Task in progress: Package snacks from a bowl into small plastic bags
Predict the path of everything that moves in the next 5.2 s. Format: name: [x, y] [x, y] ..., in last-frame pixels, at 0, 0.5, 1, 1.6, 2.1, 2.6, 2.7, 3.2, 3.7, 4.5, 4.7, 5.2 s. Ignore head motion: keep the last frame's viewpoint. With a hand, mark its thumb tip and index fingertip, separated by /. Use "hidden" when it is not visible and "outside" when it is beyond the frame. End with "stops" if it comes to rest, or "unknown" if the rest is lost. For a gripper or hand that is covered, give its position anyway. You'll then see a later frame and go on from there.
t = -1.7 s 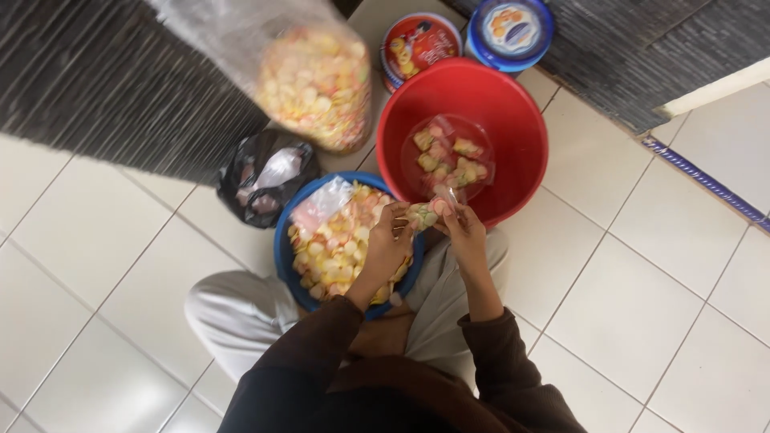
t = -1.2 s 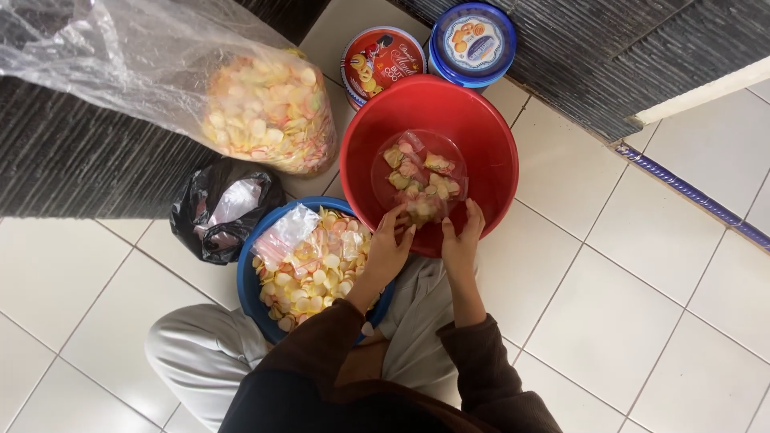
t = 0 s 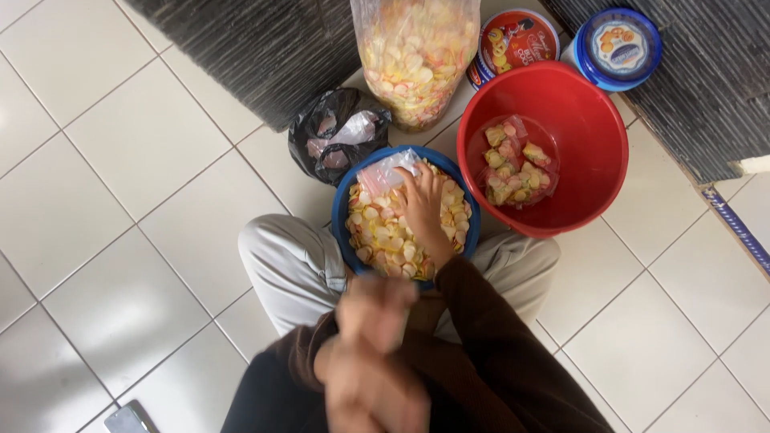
small clear zip bag: hidden [417, 179] [453, 196] [431, 216] [451, 209] [415, 229] [413, 226] [421, 221] [421, 226] [413, 227] stops
left hand: [377, 383]/[407, 369] outside outside [436, 204]/[429, 207] [426, 228]/[429, 229] [421, 221]/[417, 223] [417, 219]/[417, 225] [412, 226]/[407, 235] [429, 246]/[432, 210] [421, 238]/[419, 210] [412, 231]/[418, 213] [406, 239]/[406, 218]
right hand: [397, 190]/[401, 171] [427, 183]/[430, 181] [470, 198]/[472, 196] [432, 220]/[437, 222] [471, 194]/[472, 204] [405, 234]/[417, 209] [410, 234]/[414, 217] [432, 219]/[436, 219] [431, 234]/[432, 232] [421, 228]/[427, 214] [416, 232]/[421, 211] [415, 233]/[416, 210]

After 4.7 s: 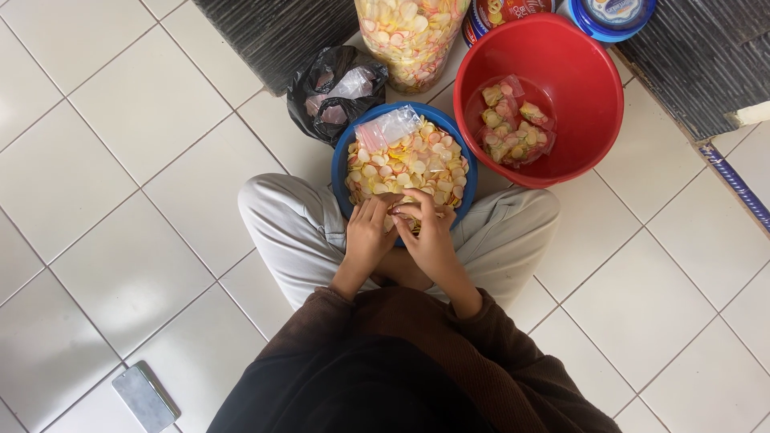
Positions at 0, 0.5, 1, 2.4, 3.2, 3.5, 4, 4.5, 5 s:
small clear zip bag: [393, 210] [393, 214] [345, 207] [389, 221] [387, 220] [388, 216] [386, 220] [375, 219] [379, 228]
left hand: [396, 215]/[399, 197] [392, 223]/[390, 202] [347, 205]/[344, 182] [381, 206]/[399, 197] [381, 205]/[399, 195] [380, 205]/[397, 196] [381, 208]/[396, 198] [359, 223]/[394, 206] [361, 225]/[395, 211]
right hand: [397, 216]/[402, 193] [399, 217]/[398, 194] [389, 200]/[382, 173] [390, 188]/[386, 179] [381, 194]/[378, 190] [382, 195]/[377, 192] [379, 200]/[367, 195] [408, 169]/[394, 162] [399, 194]/[398, 182]

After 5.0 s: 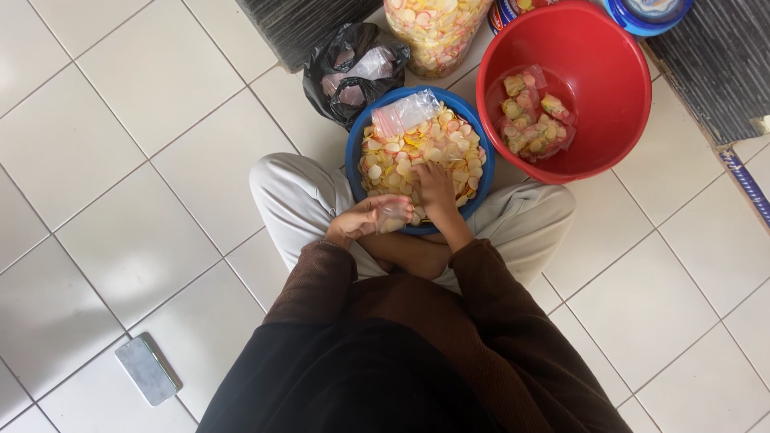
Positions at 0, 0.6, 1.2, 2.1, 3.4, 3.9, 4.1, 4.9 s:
small clear zip bag: [392, 215] [394, 195] [398, 202] [380, 191] [390, 202] stops
left hand: [375, 211]/[409, 198] [378, 187]/[409, 177] [394, 191]/[415, 181] [365, 187]/[392, 171] [380, 189]/[404, 179] [382, 194]/[407, 184] stops
right hand: [411, 181]/[411, 169] [415, 168]/[418, 164] [407, 184]/[408, 177] [425, 184]/[422, 167] [402, 183]/[390, 180] [406, 189]/[407, 180] [402, 186]/[400, 184] [399, 185]/[408, 189]

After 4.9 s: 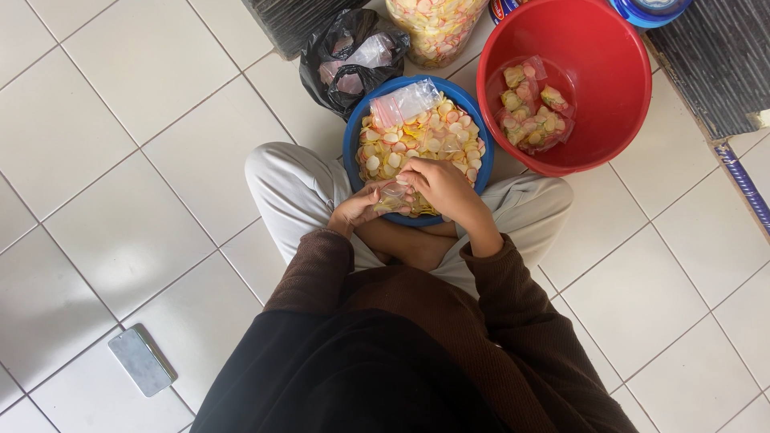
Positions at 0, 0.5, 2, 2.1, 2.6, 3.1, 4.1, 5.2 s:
small clear zip bag: [390, 196] [392, 196] [389, 196] [389, 204] [395, 203] [397, 208] [402, 206] [407, 196]
small bunch of round crackers: [403, 179] [419, 170] hidden hidden hidden hidden hidden hidden
left hand: [379, 189]/[407, 179] [377, 191]/[408, 183] [378, 180]/[399, 185] [387, 185]/[398, 191] [393, 181]/[413, 187] [401, 188]/[414, 198] [407, 192]/[417, 208] [397, 184]/[416, 183]
right hand: [400, 178]/[409, 182] [417, 168]/[401, 155] [408, 189]/[412, 171] [392, 204]/[400, 188] [404, 197]/[408, 190] [391, 212]/[396, 208] [410, 204]/[418, 213] [428, 193]/[429, 173]

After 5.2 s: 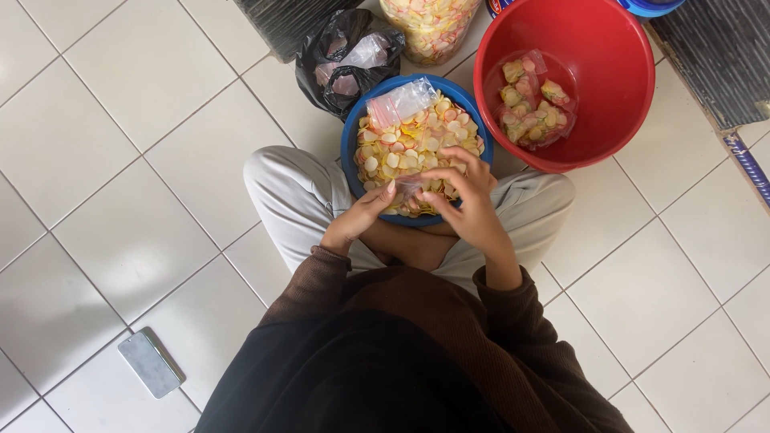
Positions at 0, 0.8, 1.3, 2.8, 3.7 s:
small clear zip bag: [404, 196] [392, 220] [364, 185] stops
left hand: [394, 184]/[414, 182] [393, 200]/[418, 207] [347, 165]/[382, 163] stops
right hand: [425, 193]/[425, 173] [422, 204]/[422, 200] [415, 192]/[423, 190] [387, 169]/[387, 157] [416, 155]/[410, 146]

